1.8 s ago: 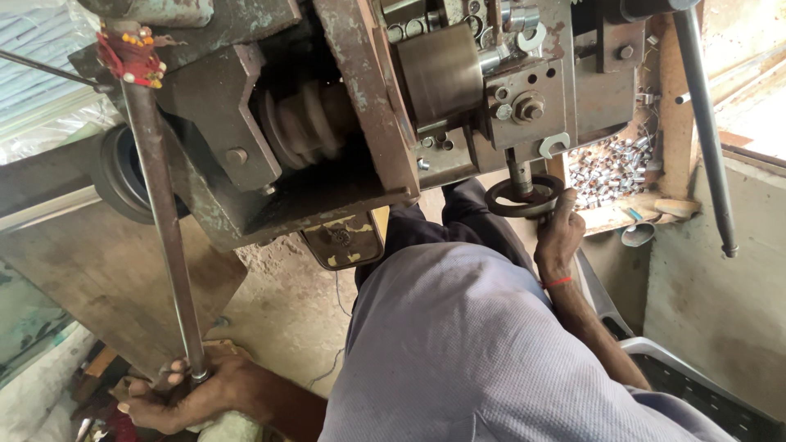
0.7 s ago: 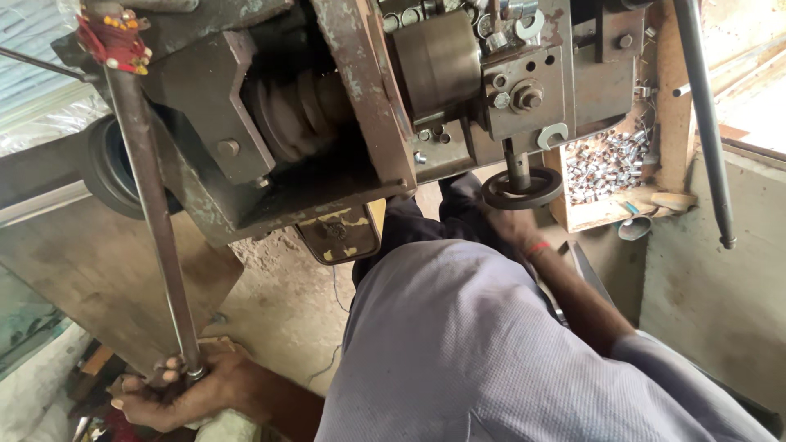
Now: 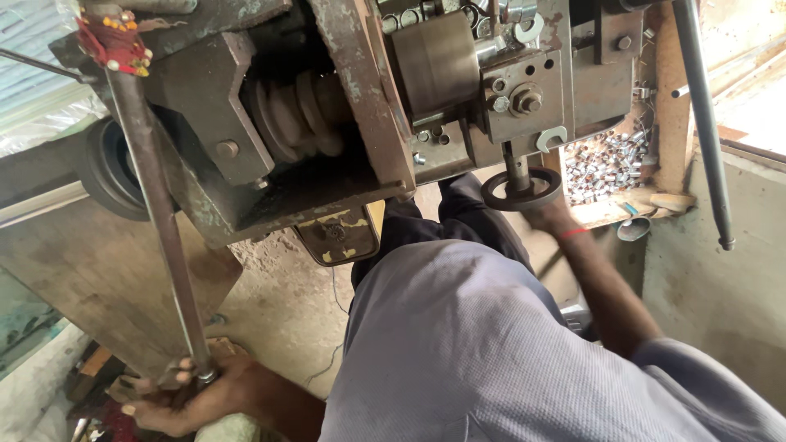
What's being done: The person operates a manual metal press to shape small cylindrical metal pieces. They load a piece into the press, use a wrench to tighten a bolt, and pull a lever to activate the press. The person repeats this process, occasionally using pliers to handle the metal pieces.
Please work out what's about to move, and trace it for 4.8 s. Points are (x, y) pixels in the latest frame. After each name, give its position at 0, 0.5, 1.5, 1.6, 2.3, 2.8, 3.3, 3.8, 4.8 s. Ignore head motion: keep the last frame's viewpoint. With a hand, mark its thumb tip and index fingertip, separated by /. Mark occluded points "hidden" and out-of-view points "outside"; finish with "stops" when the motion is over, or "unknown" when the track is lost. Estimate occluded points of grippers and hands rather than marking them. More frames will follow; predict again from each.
right hand: (506, 196)/(510, 188) (498, 200)/(495, 201) (586, 173)/(559, 212) (587, 171)/(557, 210) (530, 214)/(521, 219) (496, 203)/(500, 204) (503, 208)/(497, 221) (584, 180)/(548, 213) (503, 196)/(505, 192)

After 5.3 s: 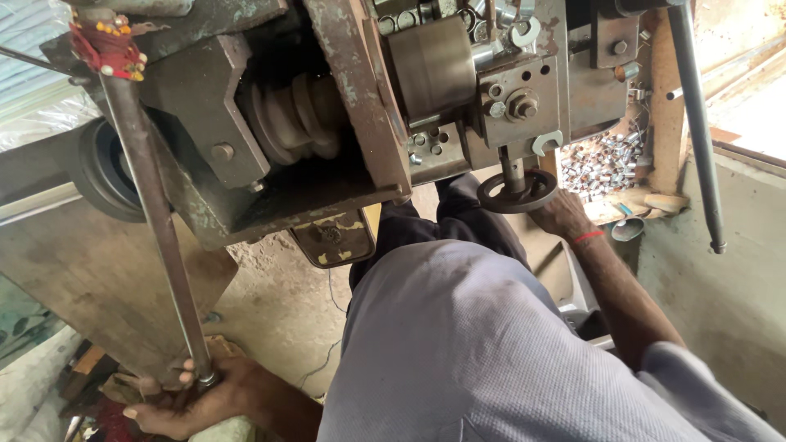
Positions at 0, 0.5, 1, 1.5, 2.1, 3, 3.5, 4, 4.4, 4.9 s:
long steel lever with ball end: (162, 227) (149, 225) (153, 229) (153, 227) (149, 226) (179, 225) (210, 228) (225, 217) (229, 213) (222, 215)
small shiny metal ring: hidden hidden hidden hidden hidden hidden hidden (518, 51) (614, 30) (672, 150)
left hand: (138, 405)/(139, 390) (114, 407)/(117, 384) (115, 407)/(136, 384) (110, 407)/(134, 383) (111, 405)/(138, 386) (177, 381)/(188, 367) (247, 372)/(259, 355) (263, 369)/(272, 355) (262, 366)/(269, 347) (261, 346)/(264, 343)
right hand: (516, 200)/(515, 187) (518, 191)/(515, 186) (568, 185)/(531, 205) (586, 175)/(557, 211) (483, 199)/(487, 198) (504, 196)/(496, 189) (569, 60)/(575, 61) (526, 44)/(524, 42) (627, 34)/(623, 42) (701, 151)/(668, 158)

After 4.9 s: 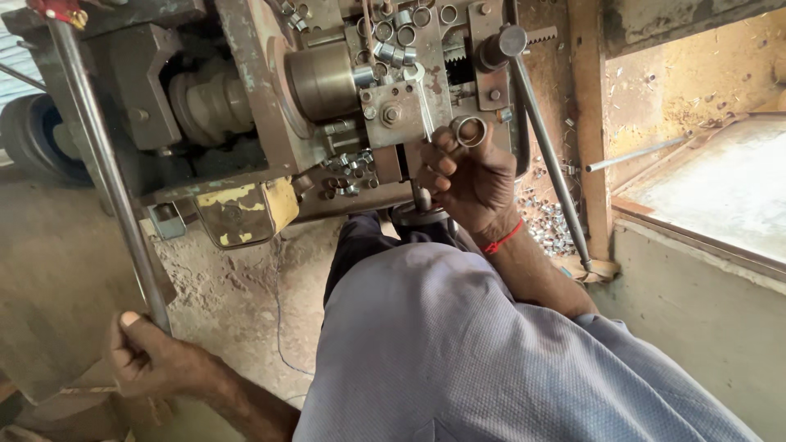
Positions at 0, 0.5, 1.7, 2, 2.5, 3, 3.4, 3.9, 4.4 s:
long steel lever with ball end: (113, 184) (143, 227) stops
small shiny metal ring: (469, 130) (436, 172) (386, 220) (385, 223) (387, 220) (398, 230) (405, 230) (360, 229) (350, 224)
left hand: (125, 323)/(131, 325) (409, 236)/(384, 214) (392, 242)/(385, 230) (392, 246)/(383, 234) (391, 241)/(382, 231) (399, 245)/(385, 223) (405, 245)/(409, 215) (350, 238)/(361, 211) (340, 238)/(346, 211)
right hand: (490, 132)/(467, 137) (461, 172)/(442, 177) (397, 232)/(396, 230) (399, 241)/(398, 231) (398, 239)/(397, 227) (407, 240)/(400, 225) (436, 236)/(436, 227) (438, 168)/(448, 161) (415, 162)/(429, 147)

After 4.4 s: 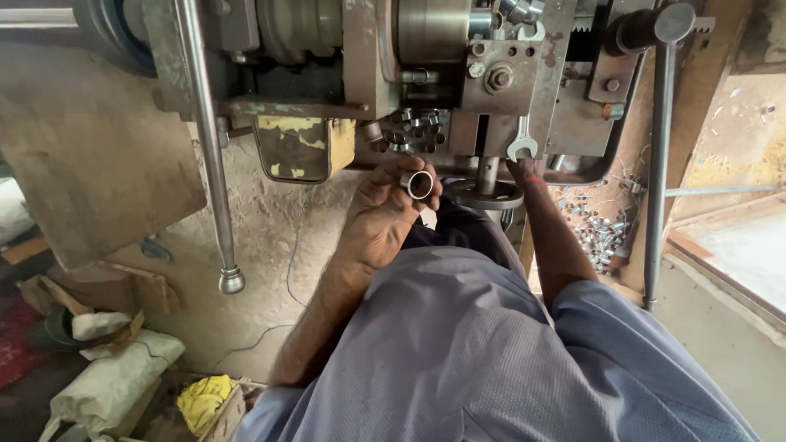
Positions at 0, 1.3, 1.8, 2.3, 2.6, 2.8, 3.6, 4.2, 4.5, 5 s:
small shiny metal ring: (419, 184) (463, 164) (458, 172) (457, 189) (448, 200) (448, 199) (453, 186) (455, 210) (457, 226) (457, 221)
orange-handled hand tool: hidden (507, 178) (502, 184) (497, 204) (485, 215) (484, 215) (489, 202) (481, 212) (481, 227) (482, 222)
left hand: (405, 196)/(418, 168) (455, 181)/(462, 144) (448, 182)/(461, 154) (463, 216)/(468, 176) (454, 210)/(463, 185) (451, 206)/(463, 182) (454, 204)/(466, 164) (457, 227)/(466, 198) (457, 247)/(467, 217) (460, 241)/(466, 212)
right hand: (489, 135)/(509, 121) (511, 205)/(527, 186) (510, 209)/(520, 190) (490, 226)/(505, 192) (478, 236)/(491, 200) (477, 236)/(488, 201) (480, 220)/(493, 186) (471, 228)/(479, 195) (463, 248)/(474, 203) (464, 242)/(481, 216)

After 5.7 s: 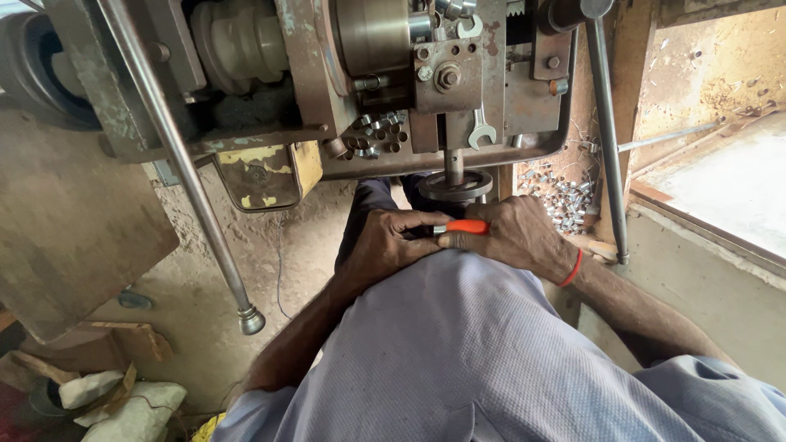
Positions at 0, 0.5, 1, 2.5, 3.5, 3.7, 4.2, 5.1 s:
long steel lever with ball end: (179, 157) (179, 157) (179, 157) (179, 157) (209, 169) (194, 163) (193, 155) (187, 145)
dark steel lever with round hub: (608, 136) (608, 136) (608, 136) (608, 136) (608, 136) (608, 136) (657, 113) (675, 107)
small shiny metal ring: (440, 228) (441, 232) (411, 216) hidden hidden hidden hidden hidden
orange-handled hand tool: (463, 226) (467, 225) (501, 196) hidden hidden hidden hidden hidden
left hand: (442, 248)/(448, 223) (449, 251)/(451, 228) (418, 231)/(417, 208) (208, 253)/(219, 239) (266, 258)/(236, 244) (258, 258)/(234, 247) (254, 254)/(239, 250) (250, 255)/(236, 244)
right hand: (450, 249)/(480, 235) (457, 244)/(476, 230) (506, 196)/(520, 221) (496, 134)/(514, 121) (515, 141)/(509, 148) (526, 175)/(534, 175) (674, 149)/(678, 174) (694, 147)/(695, 163)

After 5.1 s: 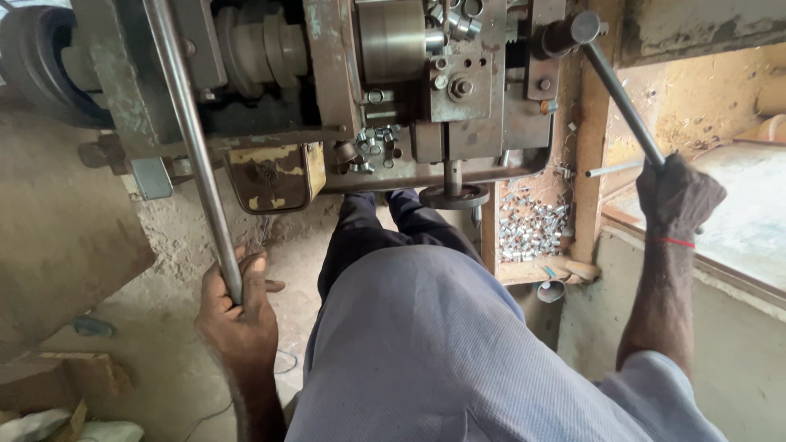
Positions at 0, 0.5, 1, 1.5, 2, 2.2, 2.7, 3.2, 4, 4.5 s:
long steel lever with ball end: (196, 150) (199, 151) (202, 152) (205, 155) (208, 159) (209, 164) (216, 165) (214, 169) (201, 150) (179, 122)
dark steel lever with round hub: (642, 133) (605, 126) (607, 135) (609, 143) stops
pile of shiny metal rings: (459, 17) (459, 17) (459, 17) (479, 5) (467, 6) (458, 4) outside hidden hidden hidden
right hand: (657, 169)/(658, 182) (564, 104)/(601, 77) (501, 35)/outside (479, 21)/(469, 0) (461, 15)/outside (464, 6)/outside (445, 7)/outside (450, 14)/(442, 8) outside (513, 89)/(513, 71)

